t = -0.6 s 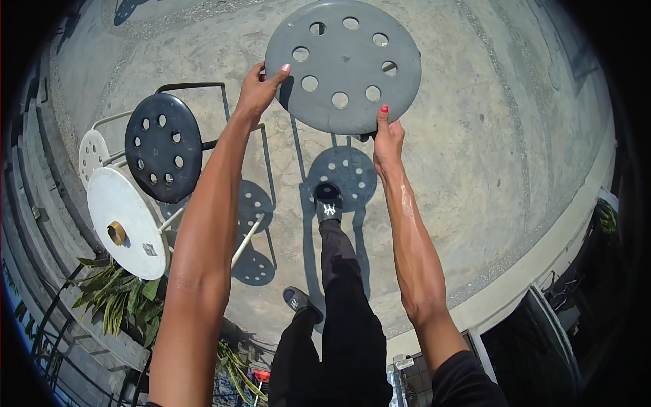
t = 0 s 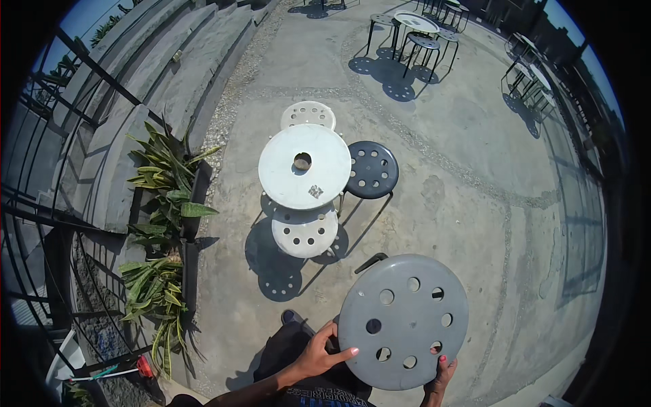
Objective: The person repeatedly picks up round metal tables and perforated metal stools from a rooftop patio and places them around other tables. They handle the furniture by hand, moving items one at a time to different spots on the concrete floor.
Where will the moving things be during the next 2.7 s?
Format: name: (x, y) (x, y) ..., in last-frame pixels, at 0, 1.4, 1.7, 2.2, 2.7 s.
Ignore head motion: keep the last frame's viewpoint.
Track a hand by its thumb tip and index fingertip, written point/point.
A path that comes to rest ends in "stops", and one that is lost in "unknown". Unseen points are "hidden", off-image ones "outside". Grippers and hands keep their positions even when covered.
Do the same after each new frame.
gray perforated stool: (404, 322) (200, 157) (231, 174) (259, 184) (258, 179)
left hand: (356, 349)/(347, 340) (177, 147)/(177, 145) (214, 161)/(216, 156) (246, 166)/(248, 162) (244, 161)/(247, 157)
right hand: (445, 355)/(442, 345) (201, 179)/(211, 181) (225, 202)/(230, 204) (247, 210)/(251, 212) (247, 205)/(251, 209)

